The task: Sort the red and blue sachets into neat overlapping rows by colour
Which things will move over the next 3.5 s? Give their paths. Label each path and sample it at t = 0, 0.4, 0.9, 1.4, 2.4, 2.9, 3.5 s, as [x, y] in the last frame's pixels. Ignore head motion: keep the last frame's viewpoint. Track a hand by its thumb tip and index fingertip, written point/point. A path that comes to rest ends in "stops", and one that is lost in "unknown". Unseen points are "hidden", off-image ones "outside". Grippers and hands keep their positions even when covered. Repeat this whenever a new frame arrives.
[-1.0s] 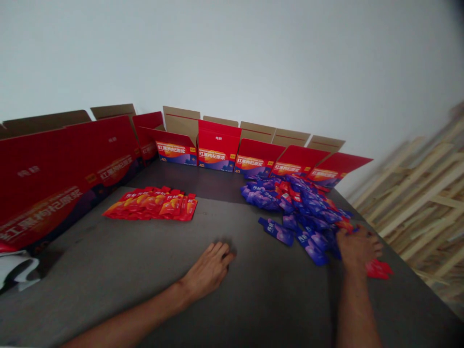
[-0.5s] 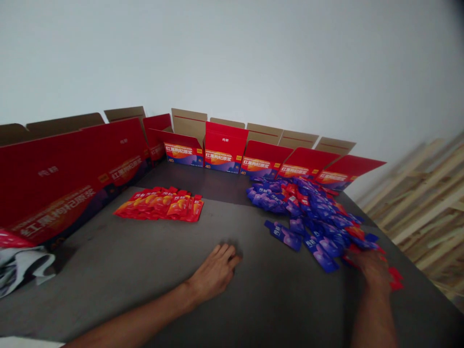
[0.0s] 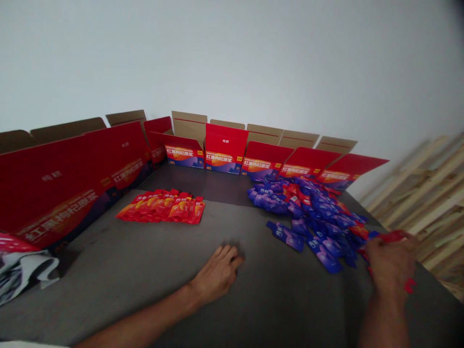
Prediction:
red sachet: [387, 241] [294, 220] [238, 246] [216, 221] [158, 200] stops
left hand: [232, 269]/[244, 264] [235, 245]/[244, 244] [233, 245]/[244, 257] [218, 227]/[214, 213] [180, 202]/[163, 197] [181, 202]/[164, 201] [182, 202]/[167, 199]
right hand: [371, 235]/[399, 227] [299, 219]/[308, 208] [242, 246]/[246, 231] [244, 248]/[239, 245] [247, 252]/[240, 250] stops

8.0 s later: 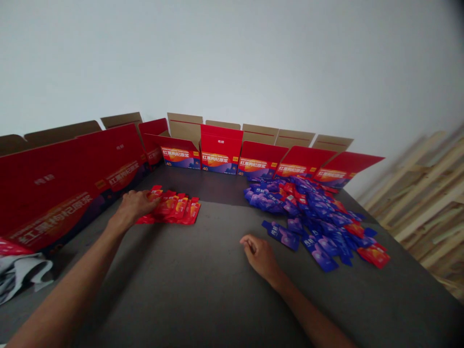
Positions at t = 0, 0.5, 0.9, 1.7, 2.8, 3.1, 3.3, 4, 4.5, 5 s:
red sachet: [374, 255] [374, 255] [374, 255] [374, 255] [374, 251] [374, 251] [376, 251] [380, 251] [385, 226] [251, 218]
left hand: [160, 197]/[149, 196] [158, 200]/[146, 197] [159, 202]/[147, 197] [160, 197]/[147, 191] [231, 277]/[246, 270] [232, 276]/[245, 270] [231, 277]/[246, 270] [231, 277]/[246, 271] [232, 276]/[245, 271] [228, 248]/[235, 238]
right hand: [246, 245]/[240, 245] [247, 246]/[240, 246] [246, 245]/[241, 246] [246, 246]/[240, 246] [360, 239]/[374, 243] [358, 235]/[363, 233] unknown

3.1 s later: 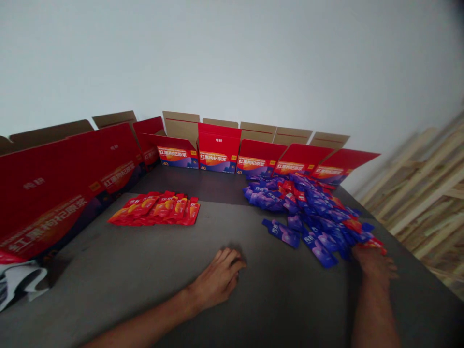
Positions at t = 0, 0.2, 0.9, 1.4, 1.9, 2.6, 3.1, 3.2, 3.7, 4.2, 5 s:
red sachet: [373, 246] [374, 246] [378, 245] [383, 221] [253, 217] [219, 242] [216, 241] [213, 240] [163, 196] [155, 200] [155, 203]
left hand: [234, 275]/[248, 269] [234, 277]/[248, 269] [234, 277]/[248, 270] [234, 275]/[248, 270] [230, 248]/[236, 237] [214, 240]/[219, 236] [214, 250]/[216, 234] [212, 248]/[214, 233] [170, 200]/[158, 190] [166, 200]/[151, 199] [169, 204]/[152, 200]

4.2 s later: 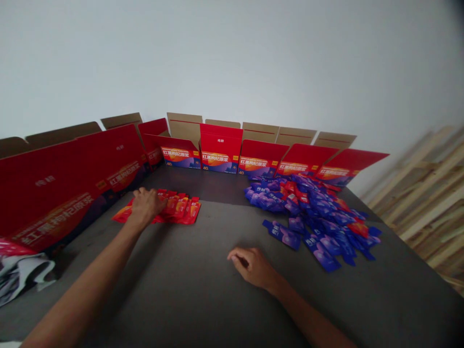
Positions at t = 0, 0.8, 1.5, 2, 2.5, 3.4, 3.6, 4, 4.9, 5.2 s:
blue sachet: [282, 234] [282, 234] [282, 234] [282, 234] [282, 234] [274, 233] [267, 240] [231, 242] [220, 215] [221, 215]
blue sachet: [323, 254] [323, 254] [323, 254] [323, 254] [323, 254] [323, 254] [323, 254] [323, 254] [309, 245] [282, 249]
left hand: [167, 199]/[153, 197] [170, 203]/[155, 199] [169, 203]/[154, 200] [169, 202]/[153, 199] [218, 248]/[224, 238] [228, 261]/[237, 254] [227, 262]/[240, 253] [235, 266]/[245, 248] [219, 231]/[229, 218] [220, 232]/[230, 221]
right hand: [234, 259]/[227, 261] [234, 259]/[227, 261] [234, 259]/[227, 261] [234, 259]/[227, 260] [235, 258]/[228, 261] [282, 240]/[275, 230] [271, 240]/[266, 232] [242, 248]/[235, 232] [306, 249]/[304, 246] [281, 246]/[278, 236]

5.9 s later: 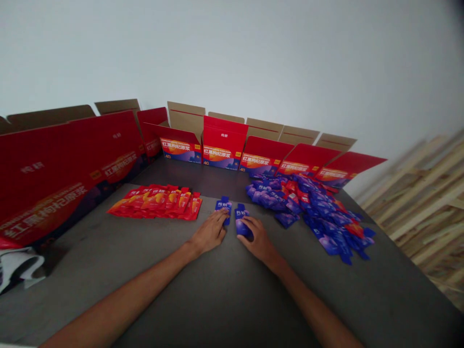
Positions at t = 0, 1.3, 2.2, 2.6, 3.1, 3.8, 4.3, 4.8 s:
blue sachet: [242, 221] [231, 208] stops
blue sachet: hidden [255, 215] [242, 211] stops
left hand: [222, 228]/[231, 217] [223, 221]/[231, 215] [220, 223]/[229, 217] [220, 223]/[229, 217] [230, 236]/[244, 225] stops
right hand: [240, 235]/[239, 221] [253, 224]/[245, 218] [243, 223]/[236, 214] [243, 221]/[237, 211] [256, 208]/[254, 197] [251, 200]/[251, 190] [262, 194]/[261, 188] [267, 203]/[267, 193]

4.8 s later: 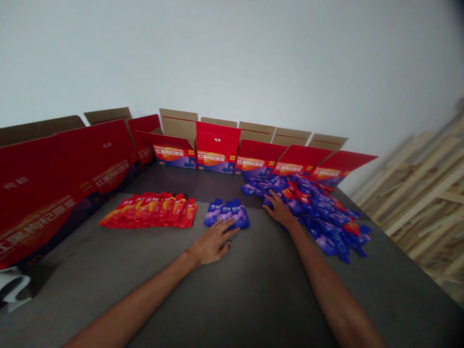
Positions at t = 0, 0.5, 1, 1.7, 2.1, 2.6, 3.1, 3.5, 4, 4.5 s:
blue sachet: [269, 203] [263, 216] [254, 217] [247, 218] [249, 216] stops
blue sachet: hidden [294, 227] [294, 227] [294, 227] [294, 227] [294, 227] [292, 224] [270, 218] [262, 216] [263, 215]
right hand: [263, 206]/[263, 196] [258, 223]/[257, 208] [252, 227]/[250, 211] [244, 233]/[241, 216] [243, 227]/[244, 212] [245, 224]/[245, 211] [282, 228]/[287, 218] [266, 226]/[266, 213] [260, 225]/[258, 213] [258, 226]/[255, 214]

